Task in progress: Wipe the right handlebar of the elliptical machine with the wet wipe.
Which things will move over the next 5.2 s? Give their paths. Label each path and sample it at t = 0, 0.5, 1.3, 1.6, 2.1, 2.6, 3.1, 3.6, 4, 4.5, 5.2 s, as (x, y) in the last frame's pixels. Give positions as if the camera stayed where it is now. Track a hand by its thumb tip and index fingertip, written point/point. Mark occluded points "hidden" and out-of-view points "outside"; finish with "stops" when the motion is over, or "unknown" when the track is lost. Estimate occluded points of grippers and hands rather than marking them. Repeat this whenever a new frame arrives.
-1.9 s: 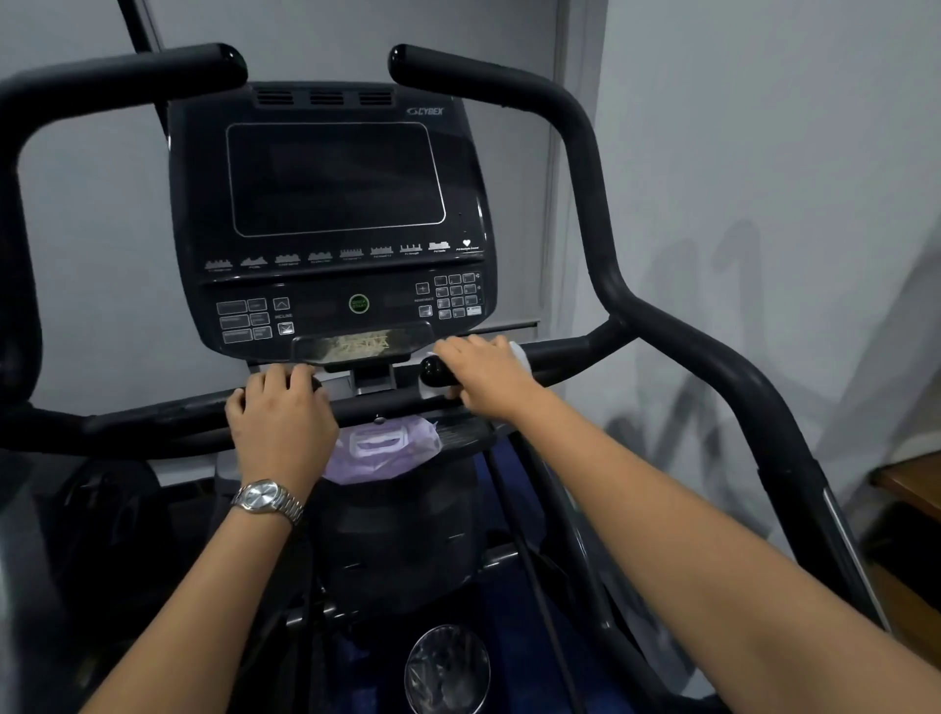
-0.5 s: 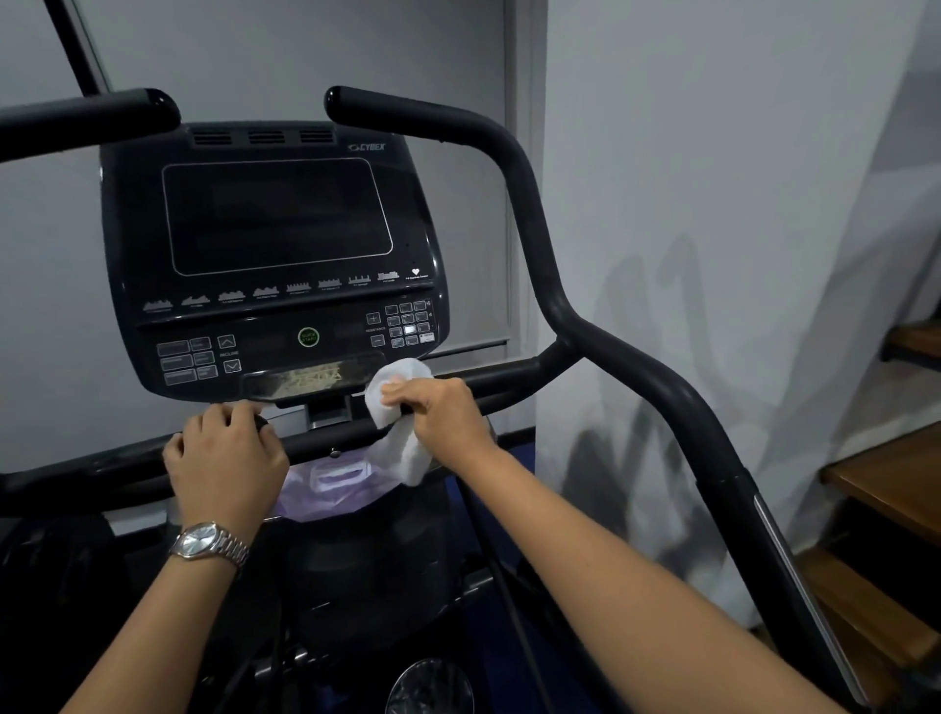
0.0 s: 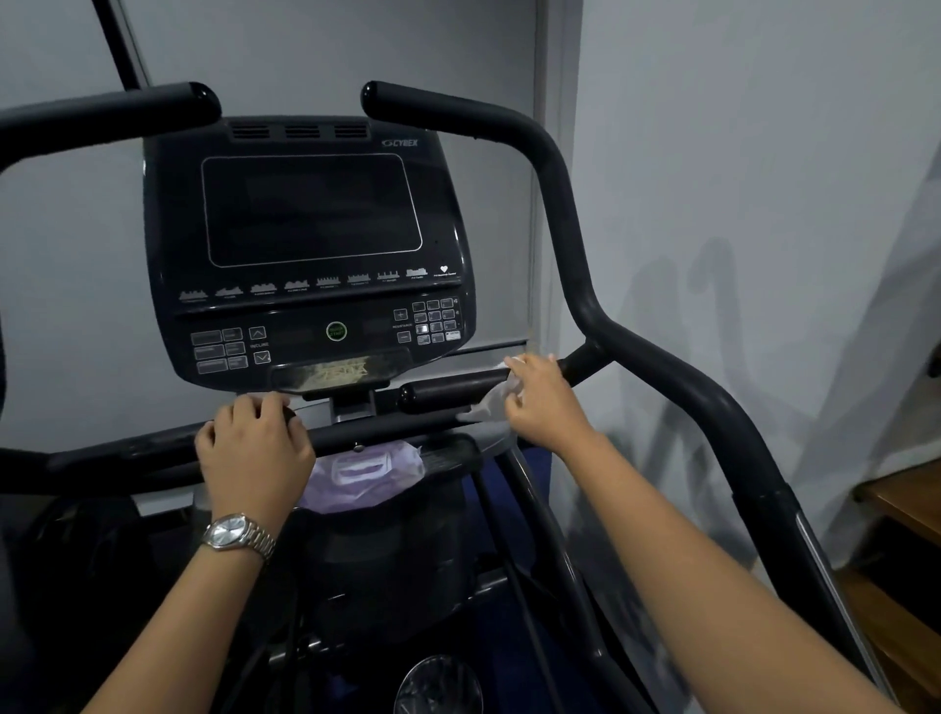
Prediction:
white wet wipe: (496, 400) (440, 414) (556, 313) (544, 270) (536, 244) (533, 223) (532, 175) (515, 137) (511, 133) (506, 132) (466, 129)
left hand: (286, 430)/(275, 421) (335, 413)/(327, 402) (489, 371)/(482, 365) (505, 368)/(489, 365) (502, 370)/(489, 368) (511, 369)/(501, 361) (519, 372)/(517, 360) (476, 269)/(480, 249) (386, 124)/(380, 74) (376, 135)/(380, 83) (375, 143)/(380, 78)
right hand: (517, 395)/(508, 366) (469, 395)/(445, 370) (593, 306)/(588, 301) (582, 271)/(580, 277) (563, 244)/(574, 244) (558, 219)/(575, 214) (567, 172)/(562, 166) (546, 139)/(524, 111) (546, 137)/(527, 114) (535, 135)/(521, 112) (504, 123)/(484, 104)

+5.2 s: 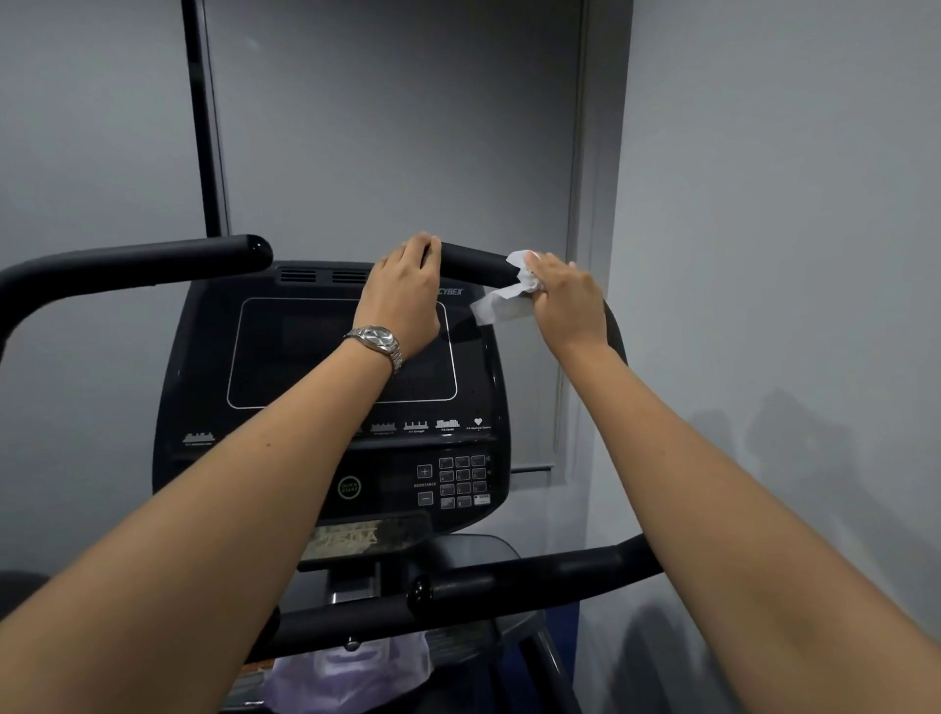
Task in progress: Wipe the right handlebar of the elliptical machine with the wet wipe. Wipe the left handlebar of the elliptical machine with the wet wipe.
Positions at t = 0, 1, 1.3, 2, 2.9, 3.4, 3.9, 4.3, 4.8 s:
white wet wipe: (513, 286) (471, 287) (482, 292) (408, 291) (573, 308) (579, 416) (488, 594) (339, 671) (145, 711)
left hand: (419, 297)/(431, 239) (406, 291)/(427, 233) (397, 290)/(418, 217) (389, 291)/(390, 223) (408, 323)/(422, 250) (434, 429)/(454, 361) (416, 668)/(426, 585) (308, 679)/(324, 641) (110, 633)/(143, 593)
right hand: (553, 283)/(533, 264) (496, 278)/(484, 239) (501, 278)/(498, 269) (420, 263)/(406, 260) (601, 298)/(603, 301) (607, 393)/(599, 391) (517, 589)/(484, 586) (363, 592)/(330, 645) (430, 599)/(414, 583)

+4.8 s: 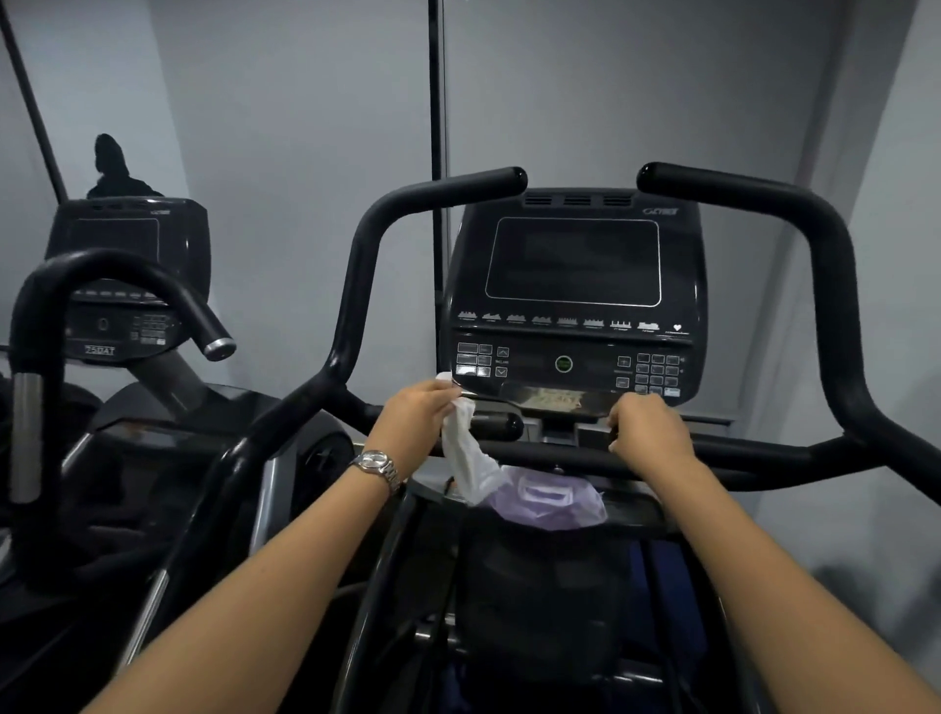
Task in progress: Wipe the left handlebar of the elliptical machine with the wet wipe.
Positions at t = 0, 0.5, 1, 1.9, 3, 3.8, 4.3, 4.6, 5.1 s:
white wet wipe: (465, 445) (499, 463) (496, 460) (466, 446) (442, 436) (422, 427) (511, 434) (522, 446) (431, 427)
left hand: (451, 399)/(460, 387) (521, 438)/(525, 421) (493, 444)/(497, 409) (441, 420)/(457, 410) (419, 406)/(419, 404) (408, 406)/(385, 413) (493, 412)/(488, 437) (513, 416)/(489, 439) (426, 403)/(391, 421)

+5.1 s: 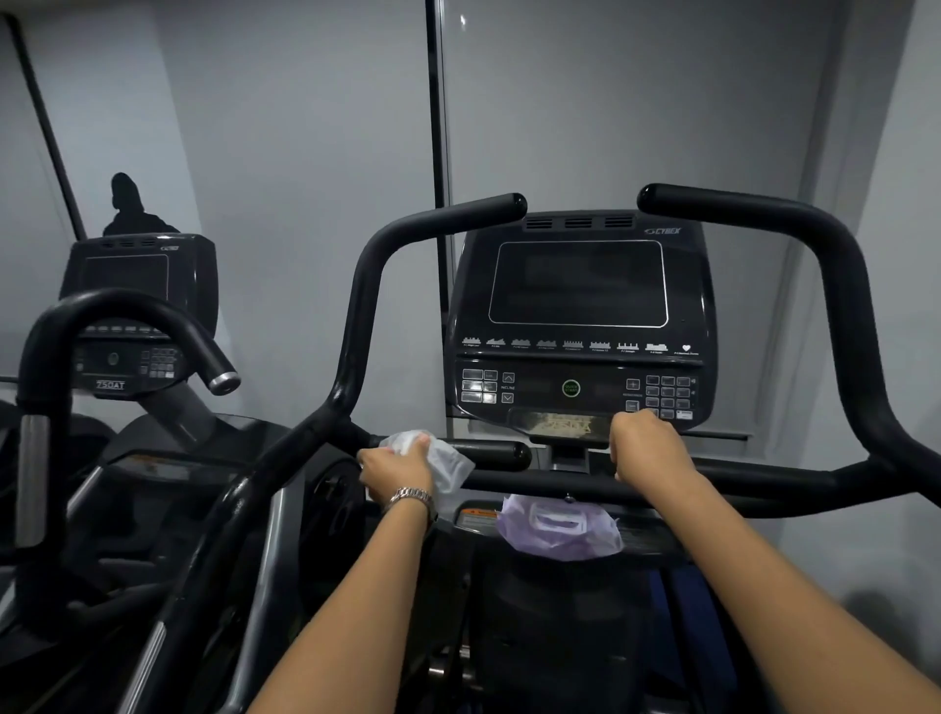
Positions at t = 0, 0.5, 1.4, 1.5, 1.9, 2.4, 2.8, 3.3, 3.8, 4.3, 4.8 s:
white wet wipe: (437, 459) (433, 402) (500, 210) (506, 208) (493, 217) (492, 212) (496, 239) (477, 216) (426, 232) (400, 255) (391, 269)
left hand: (431, 434)/(395, 453) (422, 367)/(415, 376) (488, 188)/(491, 188) (502, 186)/(499, 193) (494, 212)/(490, 189) (488, 211)/(485, 203) (487, 228)/(485, 218) (461, 234)/(466, 229) (410, 250)/(409, 235) (384, 247)/(381, 235) (377, 257)/(373, 254)
right hand: (639, 461)/(620, 454) (638, 458)/(620, 452) (629, 450)/(612, 439) (629, 449)/(616, 440) (618, 444)/(608, 435) (512, 214)/(499, 181) (514, 219)/(499, 203) (526, 235)/(506, 179) (532, 230)/(507, 180) (529, 232)/(507, 180) (512, 233)/(500, 182)

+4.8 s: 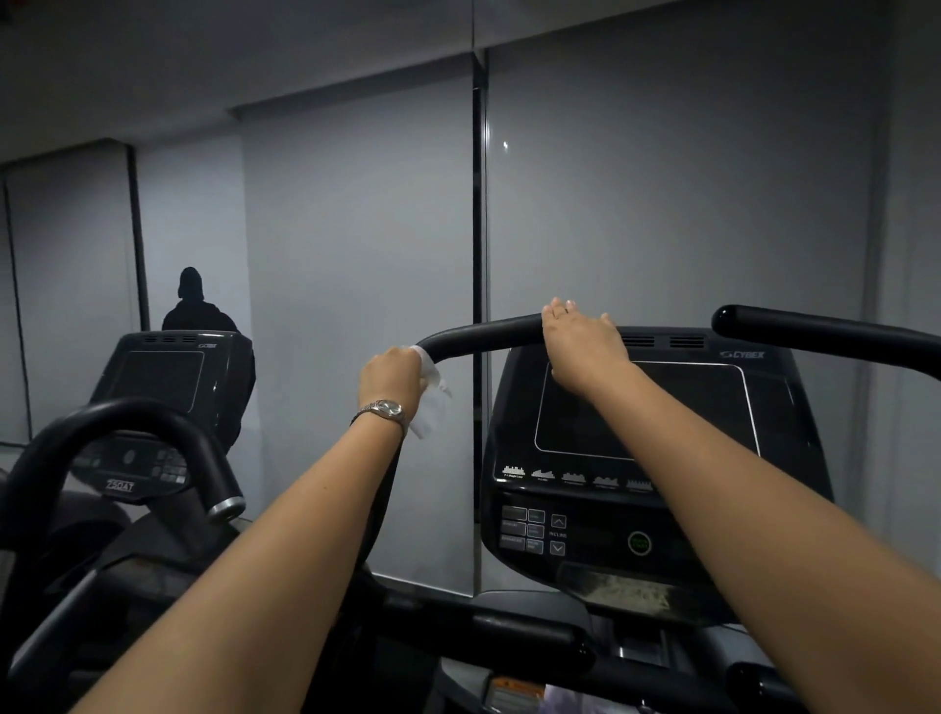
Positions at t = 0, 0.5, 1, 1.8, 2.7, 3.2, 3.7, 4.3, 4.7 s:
white wet wipe: (426, 386) (408, 452) (413, 453) (405, 492) (410, 454) (395, 507) (377, 565) (340, 585) (331, 586)
left hand: (412, 373)/(409, 369) (405, 434)/(386, 427) (399, 430)/(376, 396) (389, 476)/(367, 441) (410, 435)/(376, 415) (393, 496)/(361, 474) (386, 561)/(343, 513) (330, 588)/(296, 579) (310, 618)/(267, 603)
right hand: (567, 352)/(553, 298) (462, 390)/(429, 345) (456, 396)/(406, 348) (461, 388)/(404, 351) (465, 388)/(404, 352) (464, 395)/(406, 353) (407, 496)/(373, 459) (341, 589)/(336, 555) (349, 573)/(326, 554)

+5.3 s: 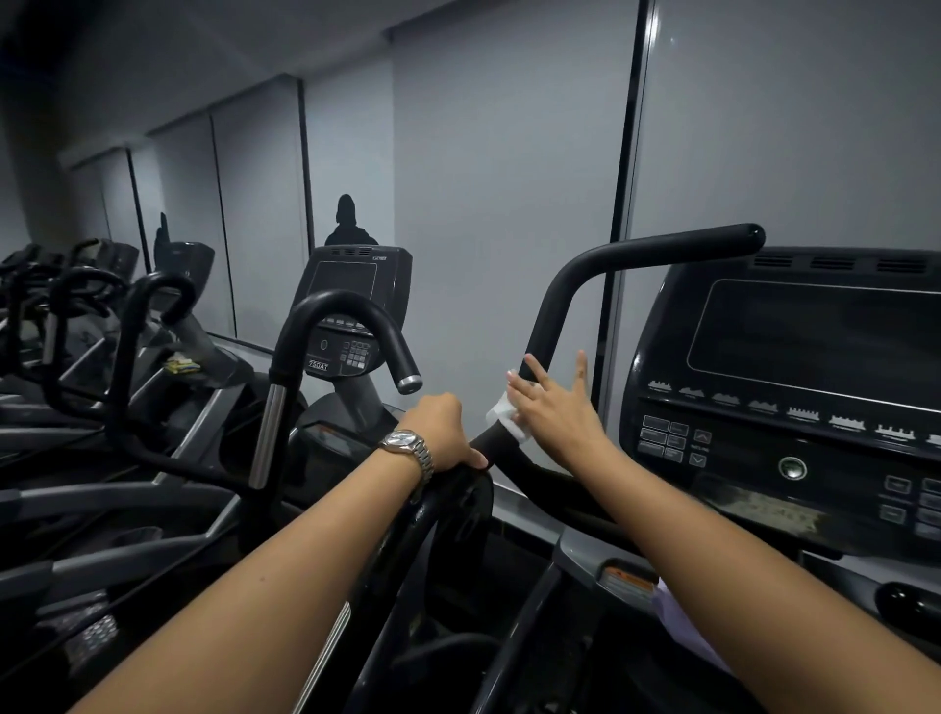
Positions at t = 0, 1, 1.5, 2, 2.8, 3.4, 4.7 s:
white wet wipe: (509, 415) (472, 490) (491, 493) (439, 462) (493, 486) (460, 488) (434, 527)
left hand: (487, 461)/(452, 443) (476, 433)/(460, 442) (469, 449)/(472, 447) (474, 470)/(476, 459) (452, 470)/(460, 471) (424, 455)/(438, 463) (404, 521)/(408, 523)
right hand: (529, 410)/(507, 378) (470, 476)/(463, 460) (523, 443)/(495, 465) (502, 445)/(479, 439) (515, 439)/(479, 438) (519, 438)/(480, 437) (458, 483)/(444, 468)

